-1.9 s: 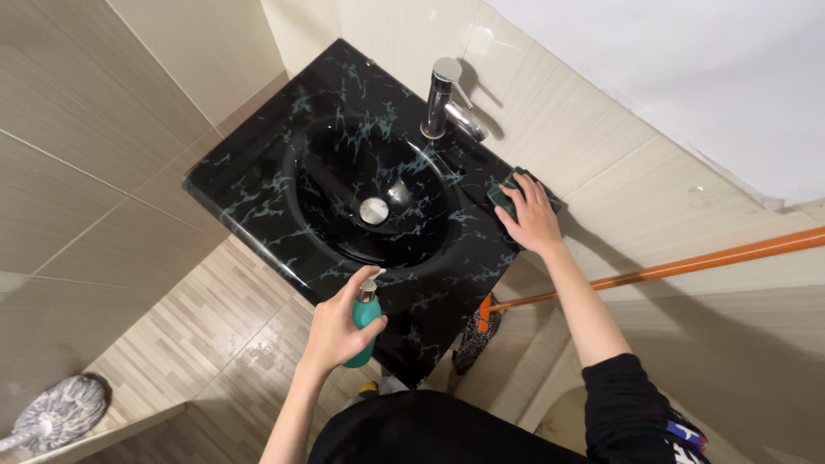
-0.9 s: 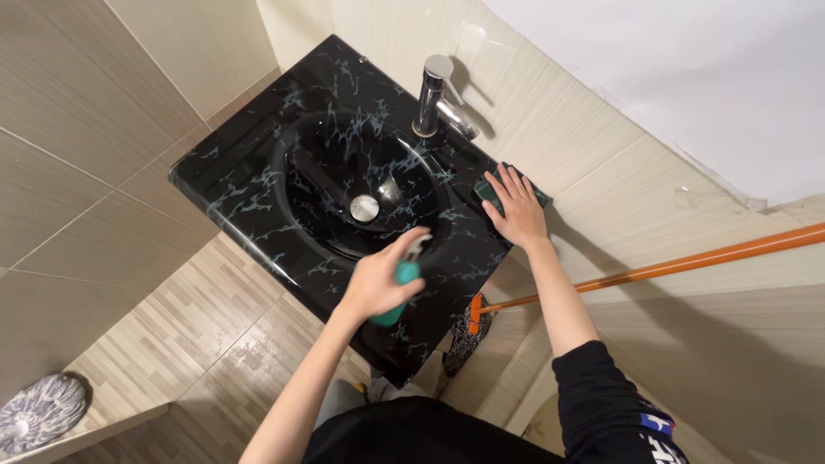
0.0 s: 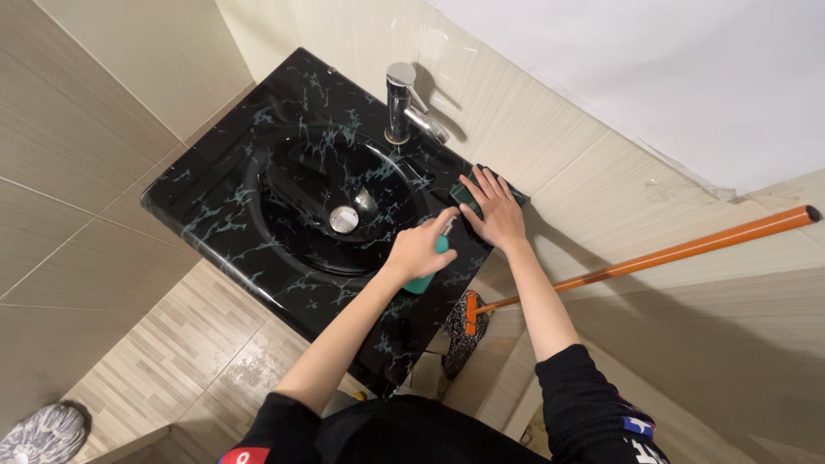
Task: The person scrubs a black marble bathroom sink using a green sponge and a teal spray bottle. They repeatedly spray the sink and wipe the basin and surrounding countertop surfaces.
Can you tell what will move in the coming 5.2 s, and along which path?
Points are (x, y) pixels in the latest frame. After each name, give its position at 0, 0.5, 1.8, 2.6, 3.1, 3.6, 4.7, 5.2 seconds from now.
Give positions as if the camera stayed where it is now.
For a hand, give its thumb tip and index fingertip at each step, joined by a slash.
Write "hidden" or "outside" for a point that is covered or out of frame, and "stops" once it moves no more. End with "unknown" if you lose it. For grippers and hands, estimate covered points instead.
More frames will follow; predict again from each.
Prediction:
teal pump spray bottle: (429, 259) (371, 314) (307, 355) (291, 370) (288, 375) (287, 376) (279, 375) (273, 376)
dark green sponge: (472, 192) (471, 189) (432, 238) (411, 271) (400, 283) (385, 303) (356, 335) (342, 347)
left hand: (451, 255)/(455, 209) (387, 310)/(376, 257) (324, 345)/(304, 292) (310, 361)/(289, 307) (306, 367)/(285, 312) (306, 367)/(285, 313) (297, 365)/(276, 311) (293, 365)/(268, 313)
right hand: (459, 205)/(462, 175) (460, 204)/(459, 176) (422, 258)/(418, 227) (399, 289)/(396, 262) (390, 304)/(387, 273) (376, 324)/(372, 290) (346, 360)/(340, 323) (334, 373)/(325, 336)

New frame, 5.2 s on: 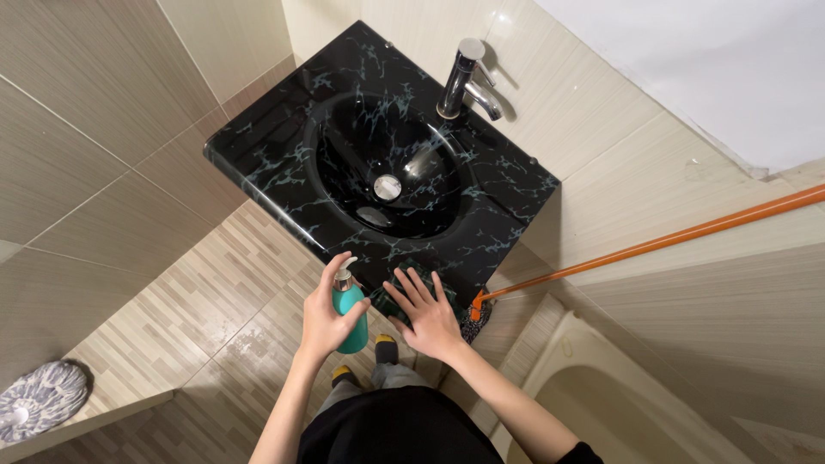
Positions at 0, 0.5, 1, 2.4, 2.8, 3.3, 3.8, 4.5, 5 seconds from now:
teal pump spray bottle: (349, 309) (339, 315) (322, 321) (297, 338) (289, 335) (293, 324) (302, 317) (316, 306) (324, 297)
dark green sponge: (400, 295) (392, 299) (381, 302) (356, 293) (351, 290) (352, 284) (357, 277) (375, 255) (389, 250)
left hand: (366, 301)/(346, 251) (354, 307)/(332, 256) (338, 313)/(312, 266) (314, 326)/(281, 281) (305, 324)/(273, 279) (310, 314)/(279, 268) (317, 308)/(288, 262) (331, 298)/(303, 252) (337, 289)/(310, 243)
right hand: (391, 320)/(386, 283) (387, 329)/(372, 290) (385, 330)/(359, 299) (345, 326)/(334, 296) (342, 324)/(328, 292) (342, 312)/(330, 279) (351, 303)/(340, 269) (373, 273)/(364, 241) (382, 261)/(391, 231)

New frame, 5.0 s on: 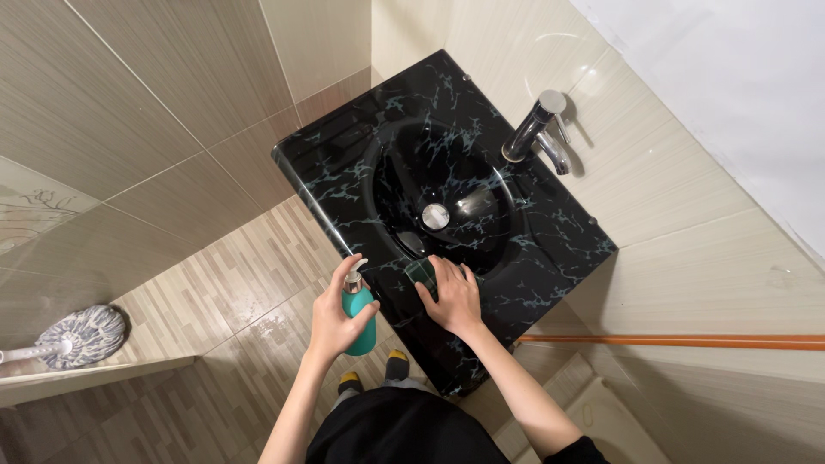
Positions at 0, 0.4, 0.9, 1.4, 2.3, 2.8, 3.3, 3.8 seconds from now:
teal pump spray bottle: (360, 311) (367, 308) (380, 305) (394, 300) (388, 292) (385, 285) (389, 281) (395, 275)
dark green sponge: (428, 273) (442, 270) (455, 267) (465, 260) (486, 253) (496, 245) (514, 232) (523, 225)
left hand: (373, 305)/(357, 255) (382, 302)/(365, 252) (395, 299)/(377, 248) (408, 295)/(387, 245) (402, 285)/(384, 234) (398, 280)/(380, 229) (403, 274)/(385, 225) (409, 268)/(392, 219)
right hand: (419, 283)/(434, 255) (434, 276)/(444, 258) (447, 274)/(454, 256) (458, 270)/(461, 251) (482, 264)/(479, 248) (492, 256)/(489, 242) (503, 248)/(500, 231) (510, 238)/(507, 220)

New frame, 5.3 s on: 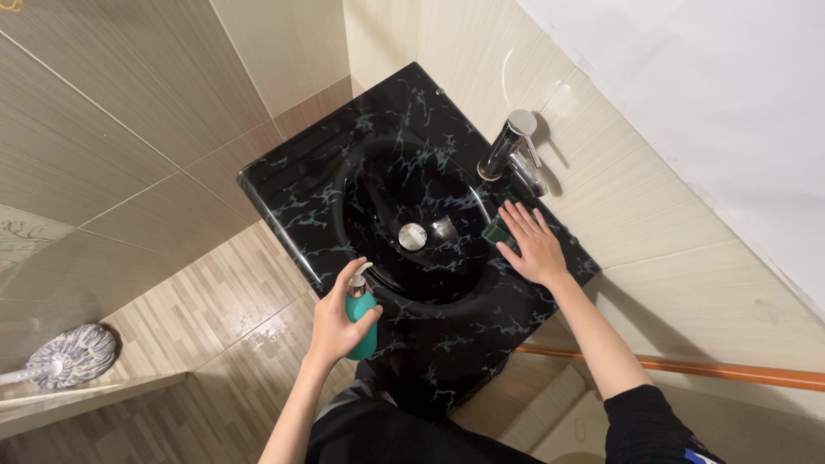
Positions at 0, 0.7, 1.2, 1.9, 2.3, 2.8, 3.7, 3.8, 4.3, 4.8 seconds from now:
teal pump spray bottle: (361, 316) (367, 307) (371, 306) (378, 303) (378, 300) (378, 297) (375, 299) (374, 300) (342, 305) (334, 305)
dark green sponge: (505, 229) (512, 217) (519, 212) (507, 198) (503, 194) (497, 200) (483, 217) (481, 223) (462, 236) (443, 254)
left hand: (378, 309)/(362, 258) (383, 301)/(369, 249) (387, 301)/(374, 249) (394, 299)/(383, 246) (393, 296)/(382, 243) (393, 294)/(381, 240) (392, 295)/(380, 242) (389, 296)/(379, 242) (358, 298)/(335, 247) (349, 297)/(326, 247)
right hand: (497, 243)/(501, 207) (505, 229)/(512, 193) (510, 224)/(519, 189) (505, 210)/(513, 178) (496, 205)/(507, 179) (487, 211)/(501, 183) (475, 234)/(485, 199) (470, 241)/(475, 206) (456, 252)/(457, 221) (435, 268)/(439, 242)

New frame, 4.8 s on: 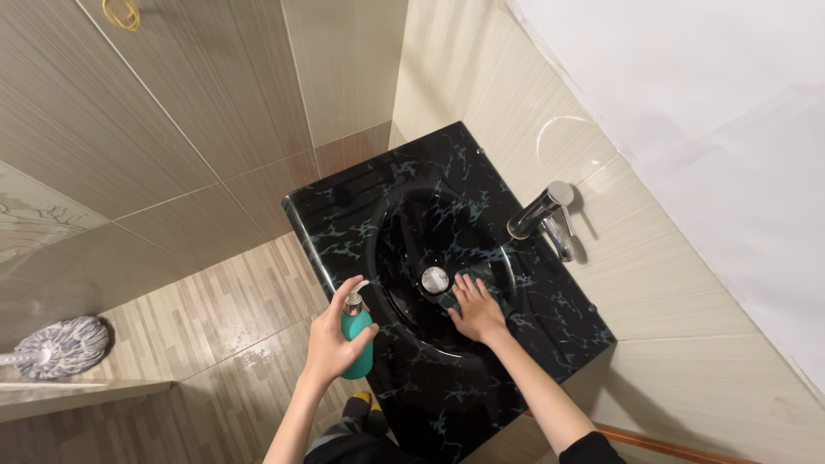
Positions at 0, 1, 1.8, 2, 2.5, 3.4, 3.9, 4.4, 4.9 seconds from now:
teal pump spray bottle: (357, 334) (347, 331) (346, 328) (345, 330) (330, 335) (309, 335) (294, 342) (274, 361) (256, 369)
dark green sponge: (459, 296) (434, 303) (425, 307) (417, 306) (404, 299) (383, 297) (368, 299) (351, 311) (337, 319)
left hand: (372, 328)/(359, 276) (364, 324)/(350, 272) (362, 322)/(350, 269) (361, 323)/(349, 270) (350, 330)/(339, 276) (328, 331)/(320, 276) (313, 339)/(307, 285) (293, 355)/(283, 299) (277, 362)/(267, 307)
right hand: (450, 309)/(456, 284) (424, 308)/(435, 291) (414, 311)/(424, 293) (411, 310)/(420, 292) (396, 305)/(410, 286) (375, 306)/(391, 282) (359, 312)/(378, 281) (337, 328)/(354, 293) (327, 338)/(339, 303)

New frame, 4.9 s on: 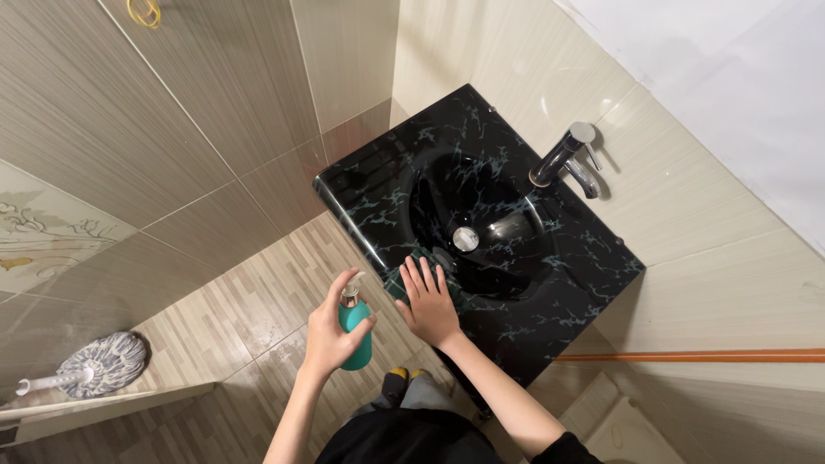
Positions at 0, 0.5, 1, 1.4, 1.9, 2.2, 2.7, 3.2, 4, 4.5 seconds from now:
teal pump spray bottle: (355, 327) (358, 321) (386, 310) (395, 304) (392, 298) (400, 289) (411, 280) (410, 278) (396, 281) (405, 280)
dark green sponge: (405, 281) (394, 294) (405, 286) (410, 274) (413, 255) (421, 245) (435, 237) (448, 236) (467, 222) (479, 218)
left hand: (371, 319)/(354, 269) (372, 313)/(355, 264) (401, 301)/(380, 252) (408, 296)/(386, 248) (406, 290)/(383, 242) (414, 281)/(392, 233) (422, 274)/(405, 225) (422, 272)/(404, 224) (409, 276)/(389, 230) (417, 274)/(400, 227)
right hand: (398, 300)/(405, 265) (392, 312)/(380, 282) (398, 310)/(387, 280) (403, 299)/(391, 265) (404, 274)/(408, 237) (417, 261)/(427, 224) (434, 244)/(434, 225) (445, 246)/(445, 226) (474, 233)/(460, 209) (474, 232)/(472, 204)

